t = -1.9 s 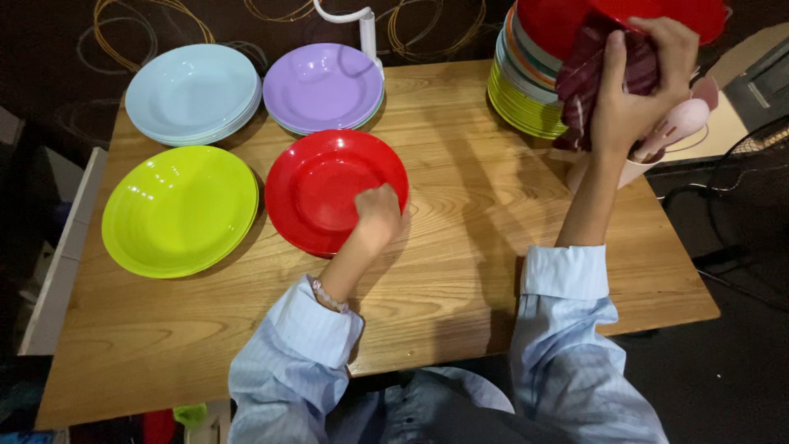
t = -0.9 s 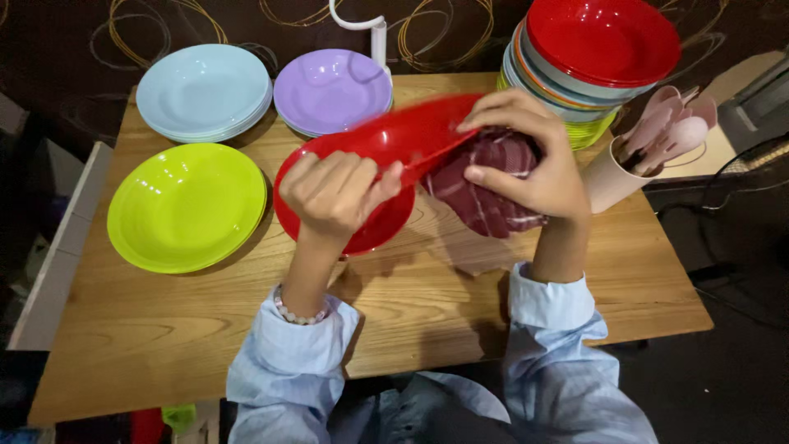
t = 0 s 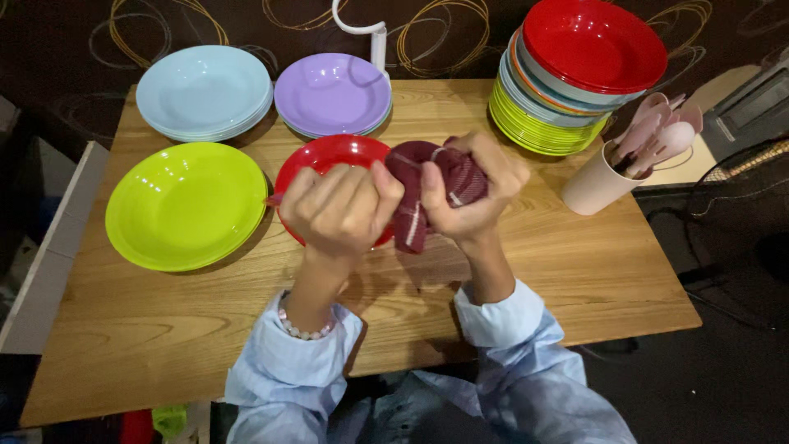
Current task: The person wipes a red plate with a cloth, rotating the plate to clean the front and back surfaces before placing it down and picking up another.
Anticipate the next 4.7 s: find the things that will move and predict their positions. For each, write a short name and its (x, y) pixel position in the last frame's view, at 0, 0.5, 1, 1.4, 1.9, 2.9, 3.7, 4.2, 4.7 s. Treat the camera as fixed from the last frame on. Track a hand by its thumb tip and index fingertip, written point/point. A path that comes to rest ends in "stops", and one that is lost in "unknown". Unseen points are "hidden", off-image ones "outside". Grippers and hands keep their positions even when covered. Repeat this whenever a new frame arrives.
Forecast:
red plastic plate: (376, 197) (367, 183) (368, 199) (373, 135) (429, 130) (387, 170) (369, 97) (429, 126) (407, 137)
maroon striped cloth: (432, 185) (487, 175) (486, 142) (462, 177) (549, 157) (514, 161) (440, 172) (549, 143) (476, 188)
left hand: (373, 156)/(369, 188) (304, 201)/(326, 224) (173, 209)/(256, 240) (265, 136)/(232, 133) (244, 127)/(258, 94) (251, 148)/(304, 192) (292, 144)/(305, 105) (304, 142)/(296, 99) (304, 149)/(347, 170)
right hand: (418, 166)/(446, 157) (509, 170)/(491, 137) (486, 141)/(440, 129) (454, 136)/(421, 126) (555, 145)/(537, 125) (529, 169)/(500, 144) (439, 116)/(413, 122) (552, 105)/(524, 103) (490, 209)/(497, 161)

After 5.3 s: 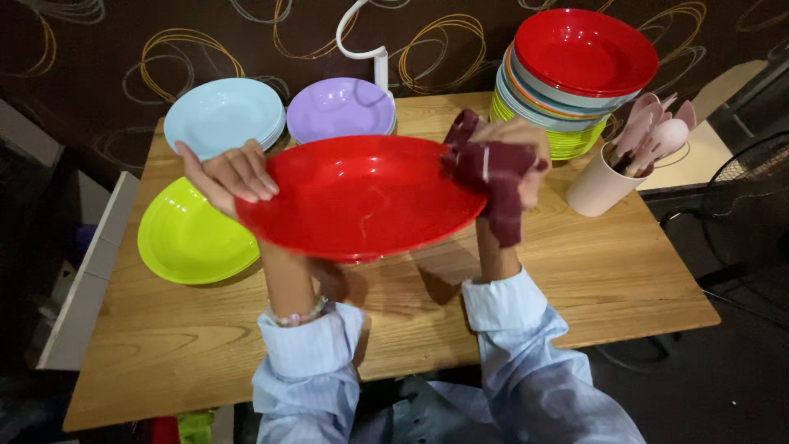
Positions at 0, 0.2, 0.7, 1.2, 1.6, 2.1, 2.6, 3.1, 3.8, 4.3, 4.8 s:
red plastic plate: (364, 197) (303, 286) (379, 254) (372, 272) (362, 263) (326, 236) (298, 248) (313, 247) (367, 271) (329, 253) (337, 249)
maroon striped cloth: (493, 175) (479, 131) (455, 156) (345, 181) (335, 202) (327, 253) (362, 293) (410, 245) (369, 199) (348, 282) (407, 247)
left hand: (190, 173)/(253, 208) (201, 139)/(243, 192) (309, 144)/(315, 198) (307, 164)/(312, 197) (299, 148)/(302, 187) (221, 138)/(245, 171) (173, 149)/(197, 191) (185, 152)/(212, 199) (263, 157)/(286, 199) (222, 147)/(248, 194) (244, 165)/(252, 197)
right hand: (517, 170)/(502, 154) (514, 95)/(492, 97) (462, 114)/(474, 94) (335, 200)/(343, 152) (331, 211)/(329, 168) (316, 267)/(303, 228) (359, 324)/(334, 289) (400, 267)/(389, 231) (348, 212)/(349, 167) (347, 304)/(321, 273) (392, 262)/(389, 245)

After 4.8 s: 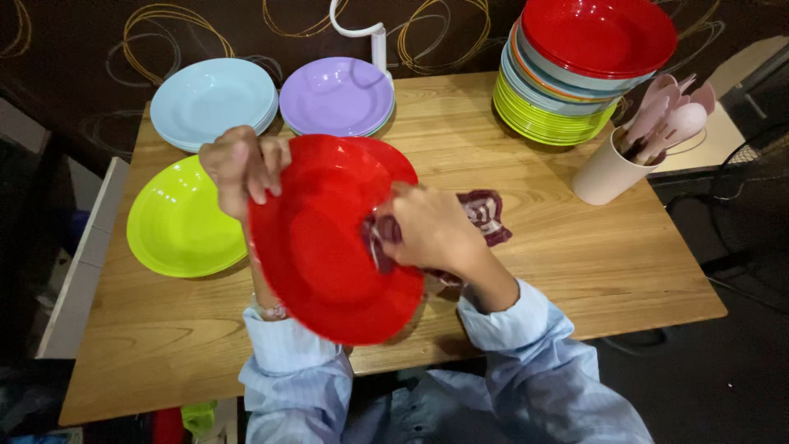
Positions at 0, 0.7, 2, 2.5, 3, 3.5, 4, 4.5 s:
red plastic plate: (333, 241) (352, 250) (346, 245) (364, 249) (349, 253) (350, 256) (366, 253) (332, 237)
maroon striped cloth: (407, 237) (357, 259) (398, 232) (376, 194) (377, 280) (417, 234) (370, 262) (411, 253)
left hand: (230, 152)/(241, 186) (268, 129)/(283, 176) (265, 136)/(273, 186) (266, 142)/(277, 185) (252, 136)/(264, 185) (263, 167)/(273, 210) (284, 139)/(294, 186) (229, 145)/(244, 191)
right hand: (391, 253)/(388, 235) (345, 275)/(326, 242) (381, 239)/(376, 207) (361, 207)/(364, 171) (369, 296)/(342, 261) (396, 245)/(392, 212) (358, 273)/(344, 237) (389, 258)/(385, 239)

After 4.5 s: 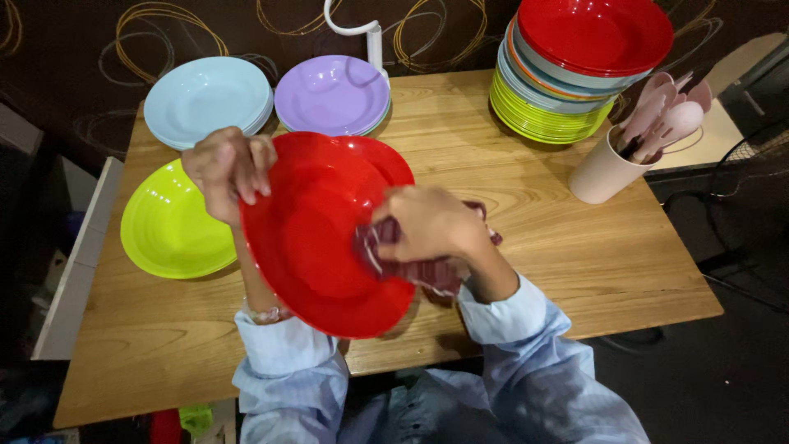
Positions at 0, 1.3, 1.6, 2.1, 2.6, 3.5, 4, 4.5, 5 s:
red plastic plate: (327, 237) (378, 265) (377, 259) (355, 242) (351, 223) (369, 235) (364, 249) (368, 241) (337, 204)
maroon striped cloth: (407, 253) (378, 250) (375, 250) (380, 272) (392, 262) (381, 204) (391, 263) (412, 210) (402, 197)
left hand: (222, 145)/(237, 191) (316, 145)/(321, 193) (314, 143)/(320, 191) (279, 139)/(294, 185) (281, 144)/(293, 188) (305, 148)/(308, 192) (318, 148)/(320, 191) (280, 140)/(296, 187) (265, 120)/(277, 165)
right hand: (384, 258)/(380, 239) (356, 257)/(351, 211) (356, 257)/(350, 209) (361, 284)/(342, 243) (382, 266)/(369, 232) (374, 208)/(377, 173) (377, 273)/(352, 234) (398, 224)/(394, 180) (395, 199)/(410, 123)

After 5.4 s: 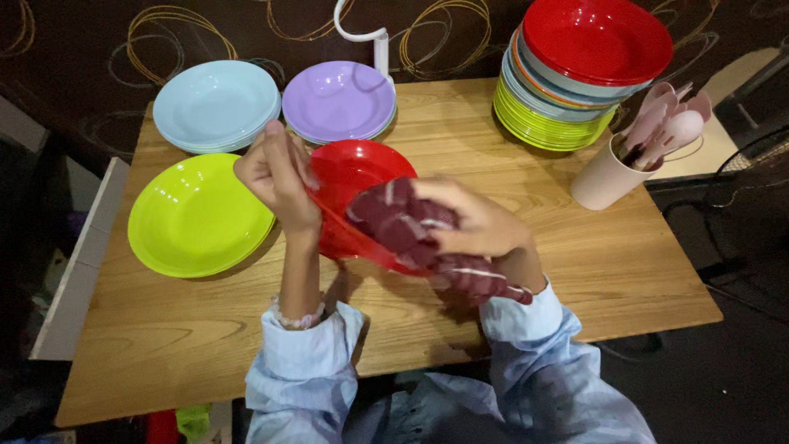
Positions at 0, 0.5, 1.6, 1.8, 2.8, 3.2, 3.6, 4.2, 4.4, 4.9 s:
red plastic plate: (351, 228) (345, 207) (353, 90) (328, 69) (422, 162) (410, 150) (388, 98) (359, 94) (411, 90) (427, 127)
maroon striped cloth: (413, 232) (422, 208) (473, 101) (431, 140) (489, 146) (512, 137) (520, 129) (398, 188) (400, 198) (453, 169)
left hand: (272, 126)/(295, 178) (263, 110)/(282, 154) (223, 102)/(256, 75) (217, 121)/(241, 84) (424, 159)/(407, 154) (351, 141)/(348, 163) (258, 125)/(296, 99) (289, 154)/(275, 122) (341, 148)/(337, 119) (412, 154)/(393, 168)
right hand: (427, 248)/(393, 209) (419, 224)/(402, 170) (477, 107)/(489, 74) (439, 134)/(448, 111) (474, 116)/(502, 108) (502, 108)/(529, 92) (488, 112)/(537, 91) (389, 197)/(412, 165) (402, 237)/(403, 181) (429, 148)/(464, 137)

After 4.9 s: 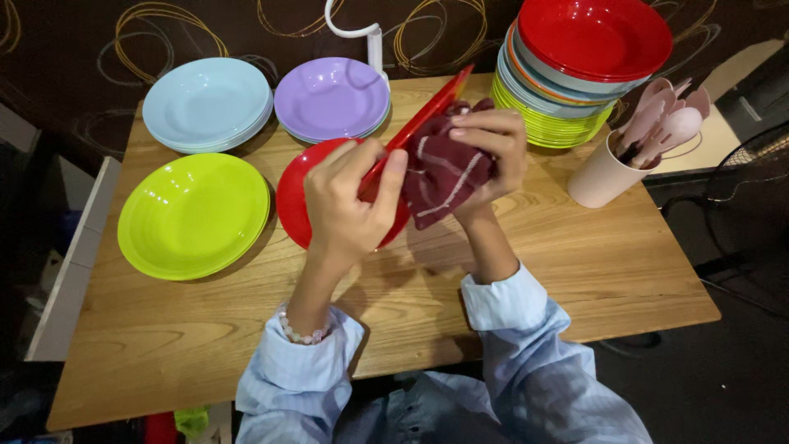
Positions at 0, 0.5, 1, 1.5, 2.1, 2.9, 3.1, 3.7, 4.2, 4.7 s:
red plastic plate: (417, 123) (402, 137) (387, 91) (326, 82) (389, 92) (410, 149) (384, 99) (384, 85) (397, 119) (374, 97)
maroon striped cloth: (444, 166) (497, 145) (520, 135) (430, 165) (395, 196) (512, 158) (513, 143) (393, 188) (492, 142) (379, 199)
left hand: (402, 152)/(383, 166) (333, 150)/(318, 177) (248, 151)/(279, 113) (220, 166)/(226, 111) (325, 148)/(329, 166) (337, 168)/(321, 193) (245, 155)/(270, 149) (326, 147)/(324, 138) (327, 140)/(333, 161) (297, 126)/(313, 149)
right hand: (420, 145)/(455, 134) (469, 133)/(498, 119) (472, 129)/(506, 109) (416, 139)/(461, 126) (396, 186)/(396, 180) (490, 126)/(521, 127) (470, 124)/(506, 106) (389, 192)/(385, 178) (479, 113)/(514, 104) (379, 227)/(387, 175)

